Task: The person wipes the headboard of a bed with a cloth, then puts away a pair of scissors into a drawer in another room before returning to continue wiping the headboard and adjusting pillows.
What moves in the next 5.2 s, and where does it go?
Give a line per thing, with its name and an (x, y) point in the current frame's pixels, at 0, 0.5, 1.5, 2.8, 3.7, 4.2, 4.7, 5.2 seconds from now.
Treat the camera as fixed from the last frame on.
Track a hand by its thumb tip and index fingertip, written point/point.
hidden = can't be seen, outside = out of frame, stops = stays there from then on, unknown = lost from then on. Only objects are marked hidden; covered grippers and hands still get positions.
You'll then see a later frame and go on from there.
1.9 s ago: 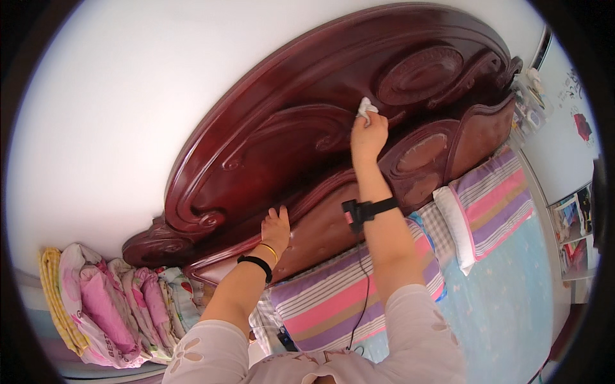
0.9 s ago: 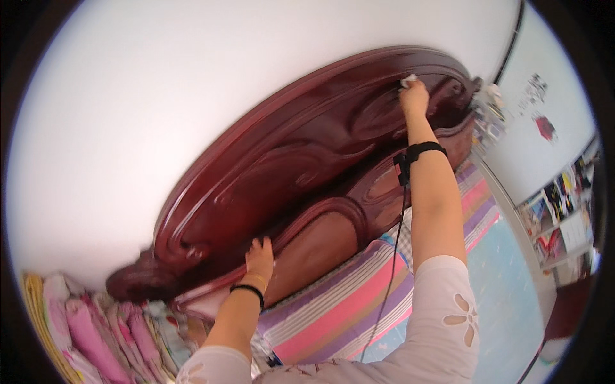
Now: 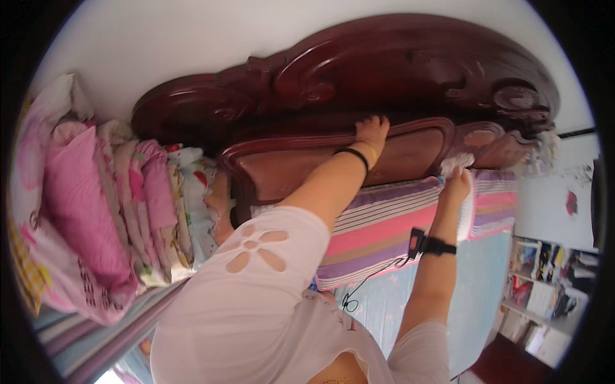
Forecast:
white wiping cloth: (456, 163) (444, 134) (370, 120) (271, 126) (387, 110) (453, 133) (441, 137) (414, 130)
brown padded headboard panel: (370, 161) (352, 166) (337, 176) (341, 169) (349, 174) (364, 175) (353, 170) (340, 169)
left hand: (377, 149)/(383, 118) (319, 157)/(312, 144) (323, 170)/(323, 155) (264, 176)/(256, 157) (294, 176)/(285, 162) (309, 180)/(302, 168) (304, 172)/(296, 160) (295, 172)/(288, 160)
right hand: (460, 171)/(458, 167) (443, 136)/(444, 131) (372, 130)/(376, 130) (266, 142)/(263, 136) (390, 120)/(395, 113) (451, 137)/(455, 133) (438, 150)/(438, 148) (411, 140)/(408, 131)

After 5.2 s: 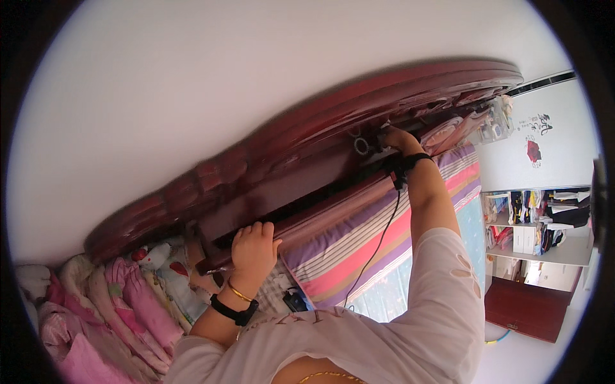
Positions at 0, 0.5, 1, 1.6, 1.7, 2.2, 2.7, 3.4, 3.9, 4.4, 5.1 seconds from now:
white wiping cloth: (384, 134) (378, 140) (356, 151) (326, 162) (334, 159) (358, 146) (457, 136) (527, 70) (478, 63) (275, 119) (176, 167)
brown padded headboard panel: (322, 217) (328, 217) (341, 217) (328, 214) (327, 212) (326, 207) (326, 199) stops
pale beaded bracelet: (361, 146) (362, 146) (335, 163) (278, 186) stops
left hand: (279, 241)/(268, 230) (287, 238)/(278, 228) (305, 235)/(295, 222) (297, 232)/(288, 220) (296, 232)/(286, 220) (287, 213)/(277, 199) (278, 210)/(268, 195) (277, 215)/(266, 197) (281, 211)/(271, 196) (287, 236)/(283, 221) (279, 298)/(279, 285)
right hand: (383, 147)/(377, 136) (371, 152)/(366, 136) (347, 167)/(346, 155) (327, 150)/(329, 149) (334, 152)/(333, 146) (360, 146)/(362, 137) (464, 142)/(461, 131) (534, 81)/(535, 73) (472, 73)/(473, 72) (271, 137)/(269, 133) (187, 177)/(184, 161)

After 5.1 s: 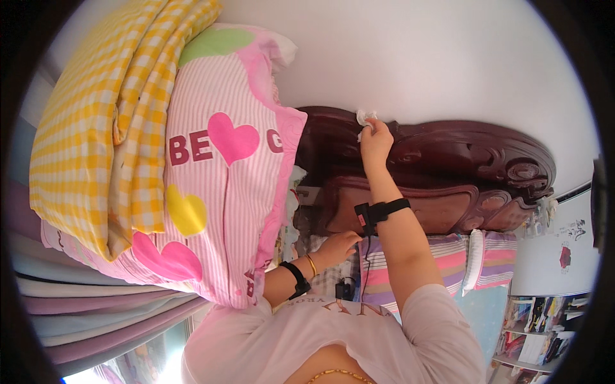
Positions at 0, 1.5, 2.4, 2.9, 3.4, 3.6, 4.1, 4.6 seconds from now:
white wiping cloth: (365, 119) (416, 123) (416, 202) (389, 228) (395, 179) (351, 166) (401, 208) (478, 203)
left hand: (354, 252)/(359, 241) (352, 243)/(358, 235) (412, 220)/(418, 198) (388, 230)/(387, 228) (346, 232)/(345, 221) (333, 223)/(333, 215) (331, 195)/(330, 170) (331, 196)/(328, 172)
right hand: (370, 126)/(369, 119) (406, 131)/(404, 127) (420, 207)/(422, 199) (388, 235)/(391, 226) (398, 185)/(399, 178) (352, 172)/(352, 170) (399, 213)/(410, 210) (478, 205)/(482, 204)

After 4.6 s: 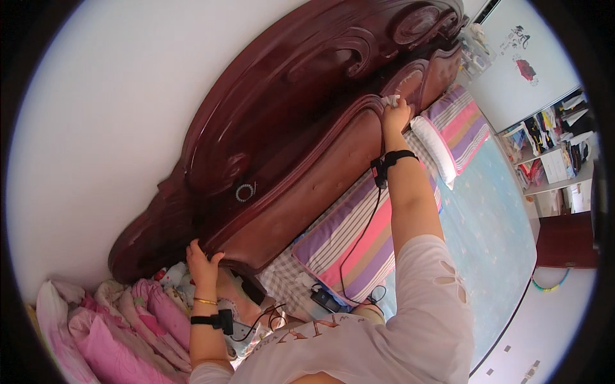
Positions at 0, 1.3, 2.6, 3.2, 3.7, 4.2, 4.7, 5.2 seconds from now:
white wiping cloth: (390, 101) (246, 224) (298, 235) (395, 144) (379, 145) (375, 102) (387, 92) (368, 88)
left hand: (221, 254)/(198, 239) (212, 264)/(187, 250) (228, 267)/(218, 250) (285, 191)/(279, 161) (283, 197)/(272, 169) (289, 195)/(277, 168) (286, 194)/(275, 166) (290, 194)/(281, 166)
right hand: (392, 104)/(397, 99) (247, 231)/(246, 227) (299, 238)/(301, 233) (394, 144)/(397, 143) (379, 142)/(381, 144) (372, 106)/(376, 104) (385, 94)/(389, 93) (374, 95)/(373, 86)

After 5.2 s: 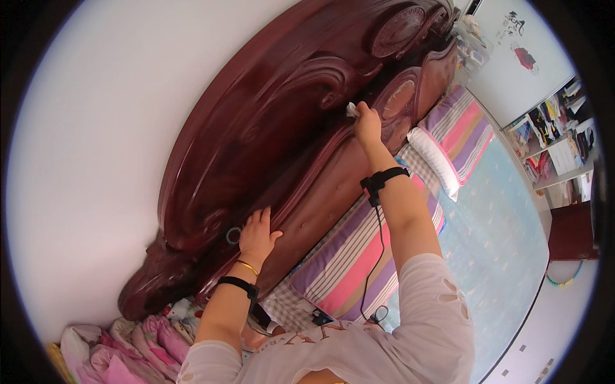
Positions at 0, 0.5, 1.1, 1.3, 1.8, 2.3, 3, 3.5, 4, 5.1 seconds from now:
white wiping cloth: (353, 110) (292, 175) (341, 226) (345, 257) (308, 291) (334, 197) (312, 112) (326, 56) (353, 57) (331, 57)
left hand: (278, 233)/(267, 207) (277, 229)/(262, 201) (274, 260)/(263, 244) (322, 278)/(319, 257) (313, 289)/(308, 277) (267, 246)/(262, 214) (265, 243)/(259, 216) (267, 243)/(260, 217) (267, 241)/(261, 215) (272, 241)/(265, 216)
right hand: (360, 117)/(358, 108) (299, 180)/(291, 173) (348, 230)/(344, 216) (354, 261)/(351, 244) (316, 305)/(324, 296) (333, 205)/(344, 194) (317, 113)/(318, 110) (324, 60)/(327, 45) (351, 55)/(357, 51) (326, 63)/(330, 55)

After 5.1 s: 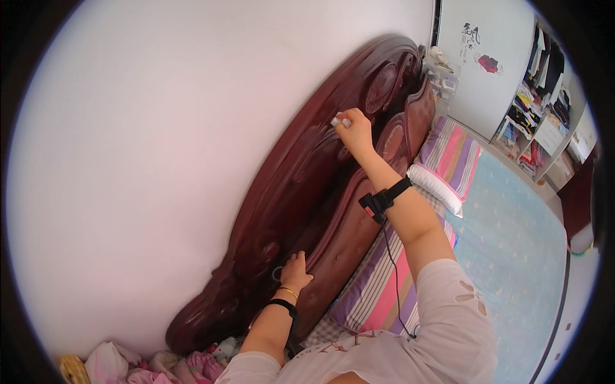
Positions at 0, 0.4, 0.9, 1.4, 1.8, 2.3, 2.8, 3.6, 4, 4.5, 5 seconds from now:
white wiping cloth: (340, 121) (334, 144) (325, 83) (248, 193) (227, 218) (238, 262) (454, 218) (415, 172) (404, 171) (397, 137) (399, 140)
left hand: (310, 276)/(302, 256) (309, 273)/(301, 252) (310, 275)/(304, 255) (306, 267)/(304, 253) (312, 256)/(300, 244) (303, 269)/(290, 247) (311, 267)/(306, 233) (336, 225)/(331, 180) (335, 228)/(326, 184) stops
right hand: (338, 126)/(339, 120) (339, 146)/(336, 139) (329, 85)/(326, 78) (261, 204)/(246, 195) (238, 230)/(227, 223) (252, 268)/(244, 260) (455, 215)/(452, 212) (419, 167)/(422, 169) (404, 168)/(404, 170) (395, 139)/(396, 141) (399, 145)/(401, 142)

